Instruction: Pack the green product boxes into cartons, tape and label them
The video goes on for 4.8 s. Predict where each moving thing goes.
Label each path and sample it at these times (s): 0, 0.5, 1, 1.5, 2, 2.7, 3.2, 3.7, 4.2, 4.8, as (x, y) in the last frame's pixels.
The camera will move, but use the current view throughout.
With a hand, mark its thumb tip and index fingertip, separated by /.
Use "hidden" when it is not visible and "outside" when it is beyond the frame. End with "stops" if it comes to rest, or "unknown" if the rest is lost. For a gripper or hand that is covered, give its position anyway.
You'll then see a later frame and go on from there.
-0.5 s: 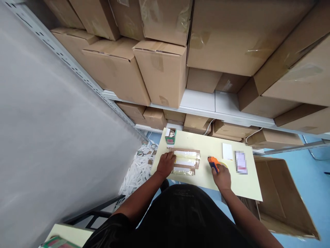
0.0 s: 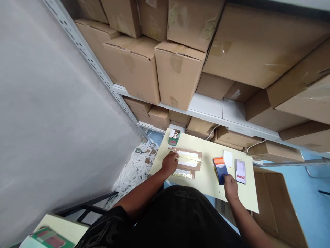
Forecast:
small brown carton: (186, 163) (176, 171) (174, 174) (180, 169) (180, 169) (180, 169) (180, 169) (180, 169) (187, 164) (191, 166)
orange and blue tape dispenser: (221, 169) (187, 159) (184, 160) (183, 161) (181, 162) (185, 161) (195, 161) (198, 157) (197, 160) (197, 162)
left hand: (176, 160)/(179, 158) (177, 154)/(179, 156) (177, 155)/(178, 158) (174, 159)/(177, 159) (175, 163)/(177, 161) (178, 158)/(178, 158) (169, 152)/(167, 155) (171, 151)/(170, 152) (175, 158)/(176, 155) (175, 158)/(177, 161)
right hand: (224, 173)/(223, 179) (188, 155)/(197, 162) (185, 156)/(195, 163) (185, 157)/(193, 164) (183, 158)/(192, 164) (187, 159)/(196, 165) (195, 157)/(204, 165) (198, 153)/(207, 161) (196, 154)/(203, 162) (196, 157)/(201, 161)

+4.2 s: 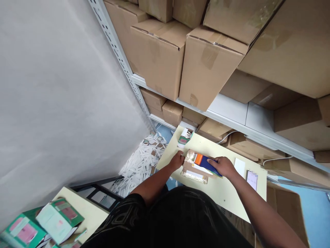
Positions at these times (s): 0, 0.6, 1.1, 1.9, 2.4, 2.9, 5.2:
small brown carton: (197, 167) (203, 171) (206, 172) (211, 171) (217, 170) (217, 170) (209, 177)
orange and blue tape dispenser: (207, 163) (206, 165) (206, 164) (221, 169) (248, 179) (228, 180) (227, 175)
left hand: (183, 157)/(184, 154) (184, 157)/(185, 160) (196, 174)/(197, 153) (196, 175)/(198, 153) (197, 174)/(198, 153) (197, 173)/(197, 152) (189, 173)/(196, 165)
right hand: (208, 158)/(213, 167) (207, 161)/(211, 166) (205, 160)/(211, 166) (221, 167)/(230, 174) (248, 175)/(256, 183) (231, 171)/(230, 179) (224, 172)/(218, 175)

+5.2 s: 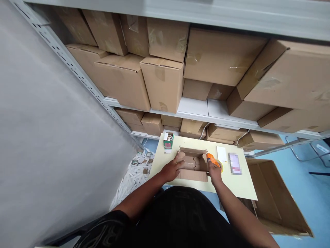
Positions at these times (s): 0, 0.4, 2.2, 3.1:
small brown carton: (193, 165) (192, 163) outside outside
left hand: (180, 172)/(184, 162) (177, 163)/(177, 155) outside outside
right hand: (209, 160)/(206, 165) (204, 166)/(205, 165) (153, 243)/(159, 233) (145, 243)/(152, 232)

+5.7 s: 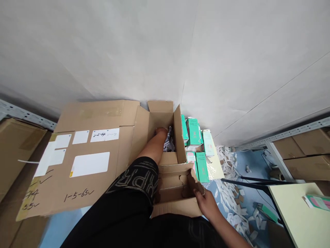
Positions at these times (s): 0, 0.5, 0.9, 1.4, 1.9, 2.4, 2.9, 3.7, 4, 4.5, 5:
small brown carton: (175, 189) (177, 189) (177, 190) (191, 196) (281, 215) outside outside outside stops
green product box with pink picture: (319, 203) (319, 203) (319, 203) (319, 203) (319, 203) (319, 203) (319, 203) (322, 189) (317, 188) outside (323, 229)
crumpled paper wad: hidden hidden (171, 181) (177, 187) (244, 192) (304, 217) (317, 215) (318, 215) (318, 215) (318, 215) hidden
right hand: (195, 188)/(192, 184) (197, 186)/(194, 181) (196, 184)/(194, 182) (212, 193)/(208, 193) (305, 237)/(290, 231) outside outside outside outside outside outside

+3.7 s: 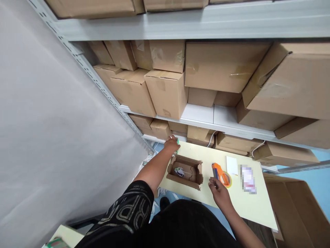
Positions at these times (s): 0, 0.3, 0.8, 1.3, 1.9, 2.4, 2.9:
green product box with pink picture: (176, 143) (174, 144) (177, 144) (191, 168) (192, 169) (192, 172) (193, 169)
left hand: (180, 146)/(174, 136) (174, 142)/(170, 137) (164, 145)/(161, 137) (174, 173)/(176, 159) (177, 174)/(178, 159) (172, 172)/(169, 159) (178, 176)/(179, 172)
right hand: (210, 182)/(209, 180) (207, 182)/(207, 180) (199, 169)/(200, 166) (197, 178)/(200, 172) (200, 177)/(202, 171) (202, 174)/(209, 170) (204, 173)/(204, 170)

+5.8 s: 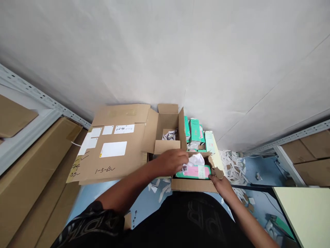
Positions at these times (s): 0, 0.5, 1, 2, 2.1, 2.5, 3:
small brown carton: (193, 174) (219, 187) (302, 226) outside outside outside outside
green product box with pink picture: (194, 172) (220, 184) (307, 229) outside outside outside outside
crumpled paper wad: (195, 161) (223, 174) (318, 222) outside outside outside hidden
left hand: (183, 162)/(185, 164) (205, 167)/(209, 159) (289, 204)/(286, 189) outside outside outside outside
right hand: (211, 174)/(209, 172) (238, 195)/(235, 194) outside outside outside outside outside

